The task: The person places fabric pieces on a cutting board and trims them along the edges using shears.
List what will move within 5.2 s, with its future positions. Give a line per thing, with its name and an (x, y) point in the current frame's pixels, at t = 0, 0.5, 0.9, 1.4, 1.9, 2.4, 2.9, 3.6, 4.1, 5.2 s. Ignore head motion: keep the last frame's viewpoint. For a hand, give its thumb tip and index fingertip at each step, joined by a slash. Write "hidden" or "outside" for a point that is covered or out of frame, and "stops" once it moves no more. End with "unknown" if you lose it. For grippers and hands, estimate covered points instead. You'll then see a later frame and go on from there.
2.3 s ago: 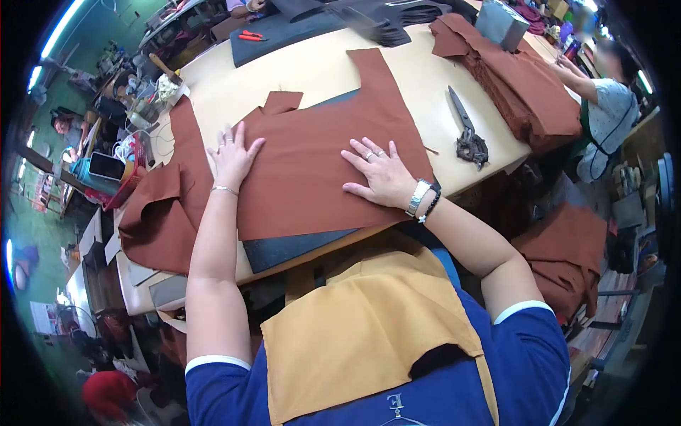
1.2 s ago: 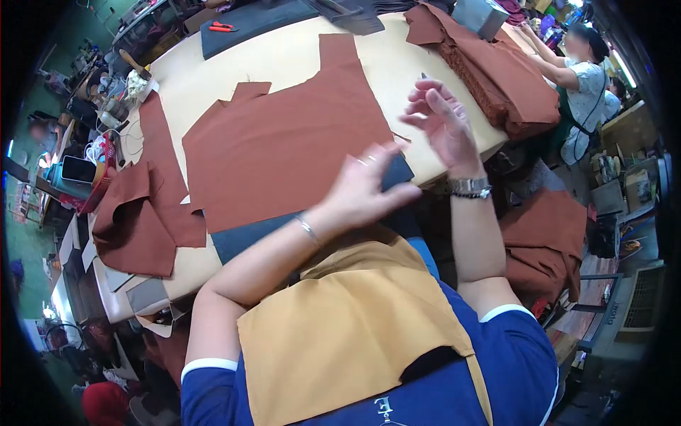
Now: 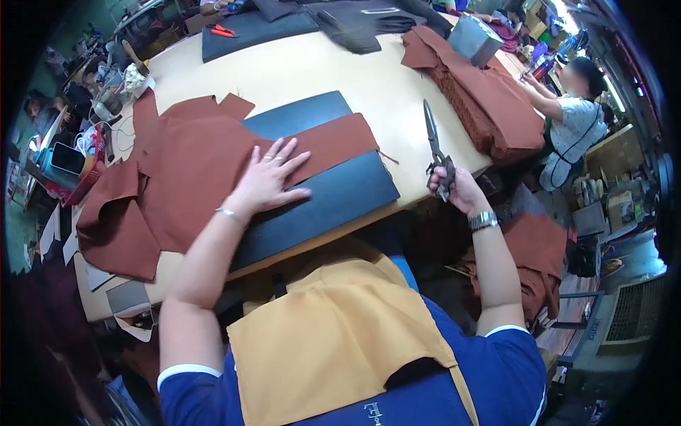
rust-brown U-shaped fabric piece: (202, 165) (204, 175) (213, 172) (207, 178) (214, 177) hidden hidden hidden (217, 173) (262, 141)
large dark tailor's shears: (437, 158) (402, 229) (398, 224) (390, 236) (391, 225) (394, 231) (392, 226) (394, 223) (395, 219) (417, 193)
left hand: (306, 193)/(304, 153) (310, 184)/(303, 159) (319, 172)/(325, 161) (312, 172)/(314, 169) (327, 207)/(325, 183) unknown
right hand: (438, 168)/(436, 173) (410, 244)/(409, 253) (419, 239)/(405, 255) (420, 243)/(402, 265) (401, 239)/(395, 251) (398, 251)/(398, 257) (393, 243)/(393, 250) (390, 238)/(389, 247) (389, 229)/(390, 239) (420, 209)/(412, 217)

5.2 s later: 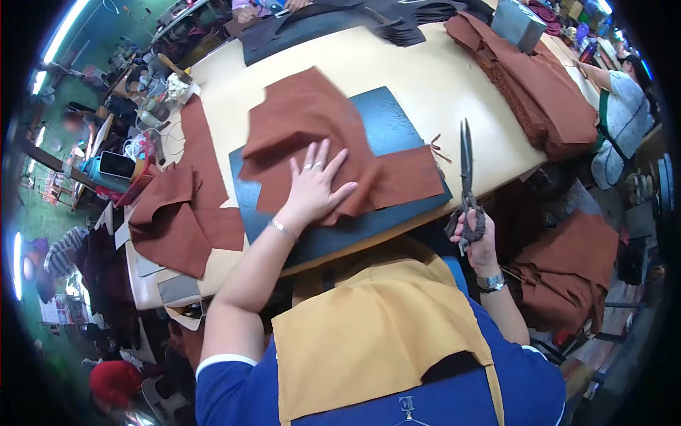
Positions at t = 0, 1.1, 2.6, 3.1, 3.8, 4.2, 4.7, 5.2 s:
rust-brown U-shaped fabric piece: (309, 144) (278, 127) (278, 127) (276, 131) (273, 142) (271, 144) (268, 147) hidden
large dark tailor's shears: (467, 195) (427, 231) (410, 211) (403, 206) (387, 218) (410, 241) (389, 235) (388, 235)
left hand: (344, 185)/(336, 151) (343, 218)/(350, 201) (351, 241)/(352, 207) (350, 243)/(352, 208) (327, 216)/(294, 171) unknown
right hand: (471, 211)/(463, 219) (447, 245)/(450, 260) (423, 227)/(434, 233) (414, 220)/(422, 227) (404, 231)/(411, 240) (444, 242)/(438, 258) (410, 253)/(415, 260) (404, 257)/(410, 260)

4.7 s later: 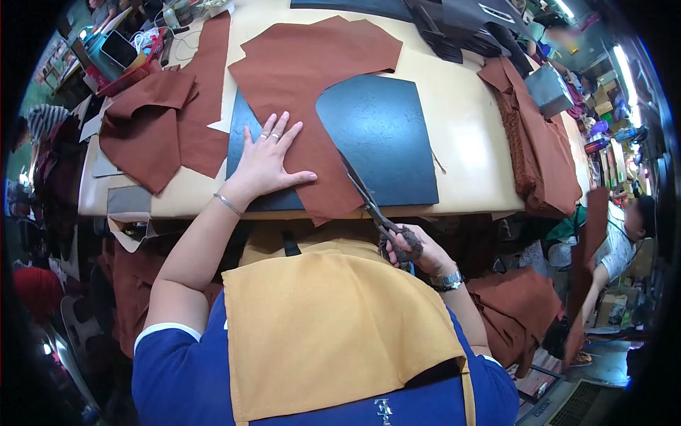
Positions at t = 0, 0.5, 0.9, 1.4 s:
right hand: (392, 237)/(391, 246) (385, 239)/(387, 244) (380, 228)/(383, 234) (377, 223)/(381, 229)

